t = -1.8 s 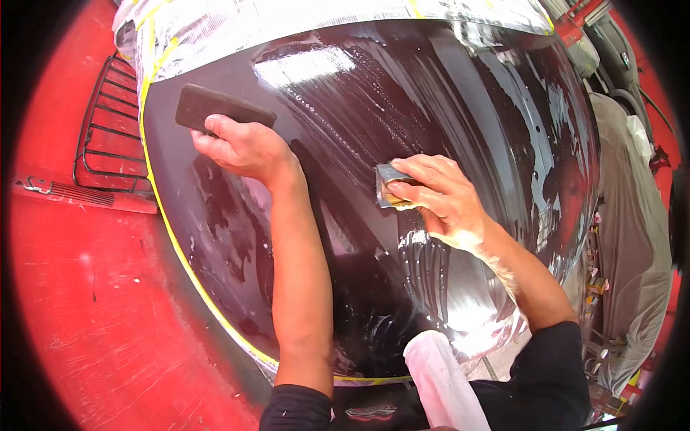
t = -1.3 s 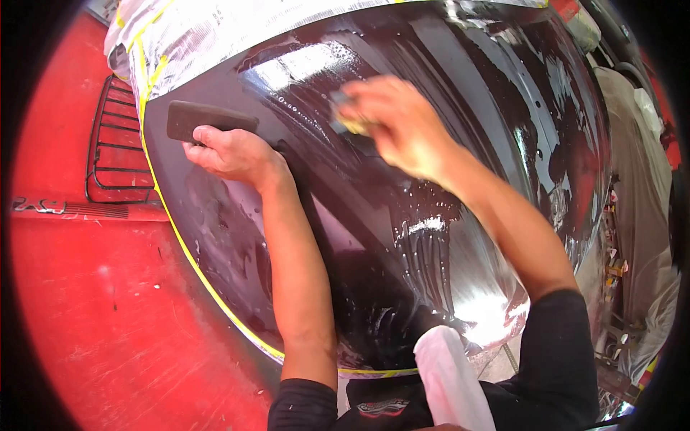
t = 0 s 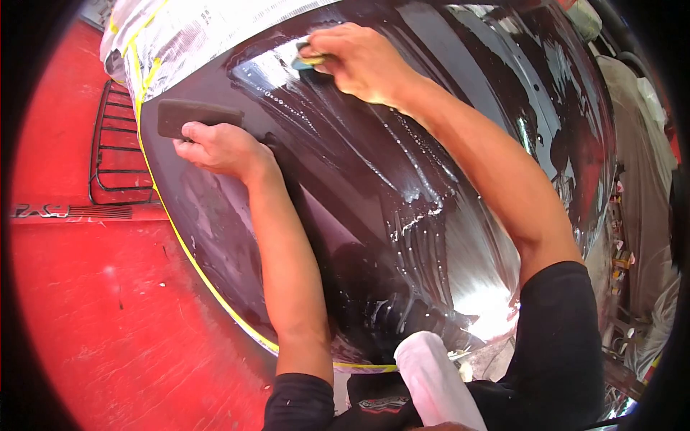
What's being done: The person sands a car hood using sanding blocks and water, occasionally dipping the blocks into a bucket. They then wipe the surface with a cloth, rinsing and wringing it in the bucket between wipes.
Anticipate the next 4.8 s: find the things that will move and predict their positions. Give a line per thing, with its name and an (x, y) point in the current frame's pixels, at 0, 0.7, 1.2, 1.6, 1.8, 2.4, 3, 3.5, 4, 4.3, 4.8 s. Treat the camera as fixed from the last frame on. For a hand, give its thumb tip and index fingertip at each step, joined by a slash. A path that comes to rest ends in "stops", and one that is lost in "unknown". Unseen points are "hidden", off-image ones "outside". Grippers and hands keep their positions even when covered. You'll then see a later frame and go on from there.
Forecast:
black rubber squeegee block: (199, 120) (207, 86) (299, 70) (501, 259) (425, 214) (195, 134) (193, 129) (182, 142) (188, 135) stops
yellow sanding block wrapped in sandpaper: (310, 58) (433, 199) (565, 166) (584, 175) (585, 175) (396, 162) (298, 99) (258, 101) (327, 129) (274, 68) (306, 100)
left hand: (183, 125)/(179, 123) (209, 75)/(189, 79) (294, 67)/(291, 50) (487, 274)/(504, 252) (405, 241)/(397, 220) (180, 143)/(196, 135) (176, 138)/(193, 132) (168, 154)/(185, 146) (170, 144)/(185, 138) (172, 139)/(187, 134) (170, 147)/(186, 138)
right hand: (344, 74)/(325, 66) (444, 204)/(428, 192) (558, 164)/(575, 155) (580, 169)/(588, 167) (574, 168)/(588, 166) (418, 163)/(382, 147) (328, 97)/(289, 94) (297, 108)/(263, 104) (344, 118)/(303, 115) (303, 67)/(274, 66) (320, 90)/(287, 88)

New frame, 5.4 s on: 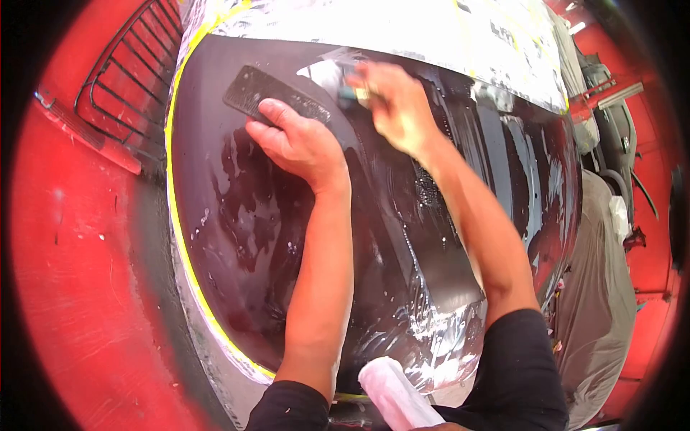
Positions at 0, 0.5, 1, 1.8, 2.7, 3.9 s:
black rubber squeegee block: (276, 100) hidden hidden (327, 278) (259, 66) (262, 65)
yellow sanding block wrapped in sandpaper: (356, 86) (506, 388) (426, 380) (488, 396) (377, 127) (371, 84)
left hand: (263, 98)/(266, 100) (288, 121)/(261, 96) (323, 271)/(309, 249) (324, 286)/(310, 267) (241, 60)/(256, 66) (243, 57)/(259, 66)
right hand: (375, 96)/(356, 80) (505, 387)/(516, 383) (424, 379)/(427, 376) (489, 390)/(491, 387) (397, 140)/(372, 112) (388, 91)/(363, 75)

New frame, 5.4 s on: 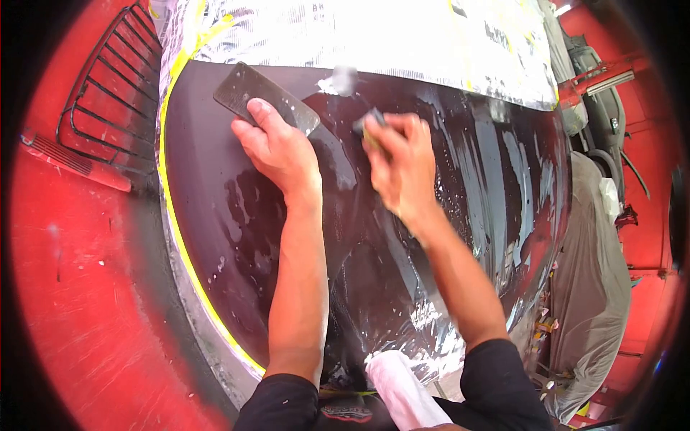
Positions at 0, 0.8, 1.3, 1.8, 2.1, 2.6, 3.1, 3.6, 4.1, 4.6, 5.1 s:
black rubber squeegee block: (266, 102) (265, 100) (256, 101) (222, 120) (210, 124) (220, 115) (237, 107) (266, 205) (296, 158) (292, 164) (290, 159)
yellow sanding block wrapped in sandpaper: (371, 128) (360, 106) (374, 134) (320, 102) (309, 116) (300, 96) (400, 230) (426, 286) (437, 285) (431, 240) (413, 179)
left hand: (253, 95)/(258, 101) (256, 97)/(265, 102) (246, 98)/(256, 100) (208, 125)/(217, 128) (194, 134)/(202, 132) (206, 123)/(221, 122) (224, 109)/(228, 114) (255, 208)/(252, 198) (294, 155)/(277, 154) (291, 161)/(275, 156) (285, 162)/(271, 161)
right hand: (372, 141)/(367, 121) (375, 114)/(358, 96) (378, 144)/(364, 124) (343, 114)/(318, 92) (333, 120)/(300, 106) (318, 105)/(292, 87) (419, 243)/(396, 226) (435, 291)/(424, 281) (448, 296)/(438, 286) (441, 248)/(434, 244) (423, 185)/(412, 175)

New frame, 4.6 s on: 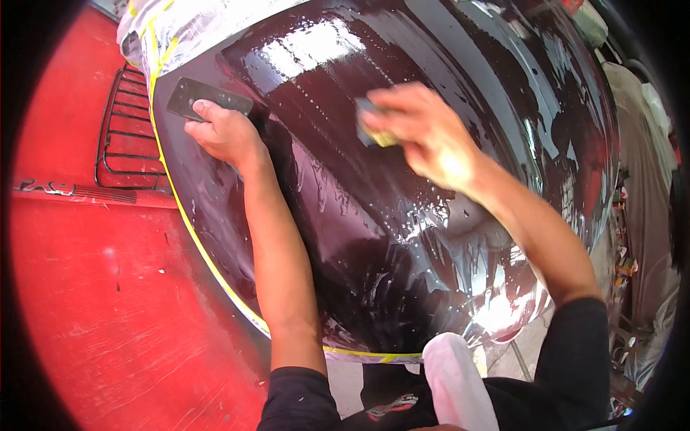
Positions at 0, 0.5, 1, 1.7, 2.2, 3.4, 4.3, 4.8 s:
black rubber squeegee block: (209, 103) (208, 101) (207, 98) (198, 103) (208, 95) (296, 37) (265, 24) (495, 193)
yellow sanding block wrapped in sandpaper: (375, 123) (317, 66) (283, 44) (344, 178) (397, 188) (567, 142) (572, 146) (573, 157)
left hand: (195, 99)/(202, 105) (194, 102)/(202, 111) (194, 97)/(200, 102) (182, 105)/(190, 108) (197, 92)/(200, 96) (298, 43)/(290, 29) (270, 21)/(258, 16) (481, 200)/(496, 188)
right hand: (406, 136)/(370, 121) (337, 68)/(309, 62) (290, 43)/(268, 34) (372, 180)/(321, 168) (422, 190)/(385, 182) (558, 145)/(569, 133) (566, 142)/(576, 136) (574, 154)/(581, 148)

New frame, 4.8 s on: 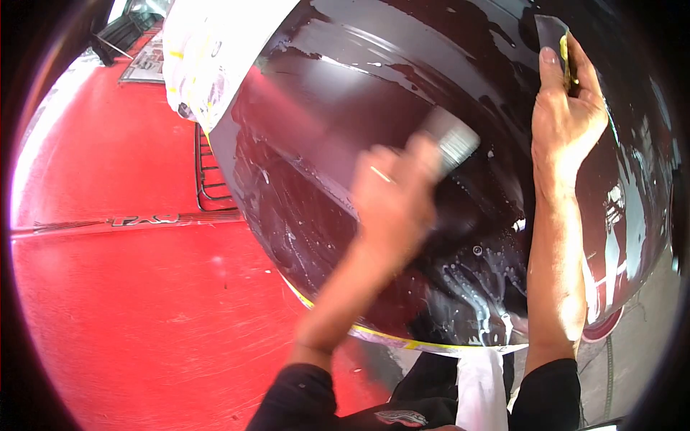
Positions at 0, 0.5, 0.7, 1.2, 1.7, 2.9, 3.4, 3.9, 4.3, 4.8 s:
black rubber squeegee block: (437, 149) (448, 226) (383, 239) (301, 229) (260, 167) (268, 26) (489, 153) (275, 9) (505, 108) (221, 119)
yellow sanding block wrapped in sandpaper: (556, 52) (564, 48) (558, 45) (557, 54) (602, 105) outside outside outside hidden (318, 17)
left hand: (421, 162)/(431, 143) (444, 234)/(425, 212) (382, 250)/(361, 234) (295, 235)/(301, 225) (250, 174)/(259, 165) (267, 32)/(262, 24) (479, 174)/(479, 140) (275, 13)/(269, 8) (492, 138)/(496, 93) (213, 121)/(215, 121)
right hand: (548, 44)/(564, 32) (547, 45)/(566, 33) (544, 42)/(565, 32) (549, 49)/(572, 37) (595, 96)/(621, 100) outside outside outside unknown

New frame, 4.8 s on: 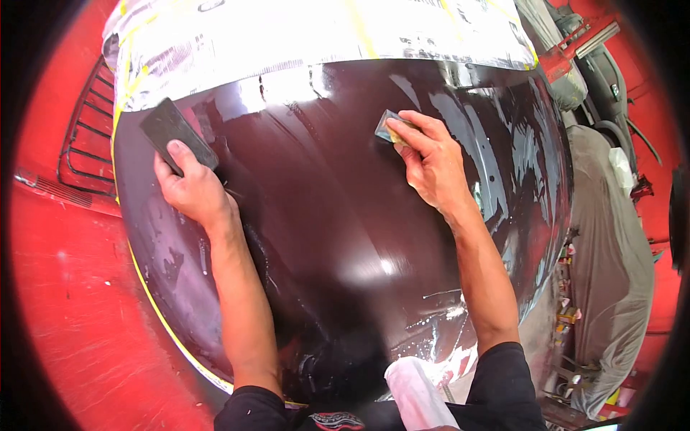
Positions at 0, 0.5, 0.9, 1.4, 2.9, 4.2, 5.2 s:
black rubber squeegee block: (179, 138) (195, 119) (201, 115) (206, 114) (200, 114) (197, 115) (185, 120)
yellow sanding block wrapped in sandpaper: (392, 128) (364, 97) (372, 114) (407, 148) (359, 155) (360, 112) (356, 104)
left hand: (171, 137)/(166, 130) (192, 119)/(186, 121) (199, 115)/(190, 113) (202, 113)/(191, 113) (198, 113)/(187, 113) (195, 118)/(184, 115) (185, 120)/(178, 119)
right hand: (404, 146)/(393, 121) (379, 109)/(365, 90) (388, 122)/(372, 109) (416, 160)/(408, 146) (373, 154)/(350, 138) (376, 121)/(359, 105) (369, 111)/(358, 100)

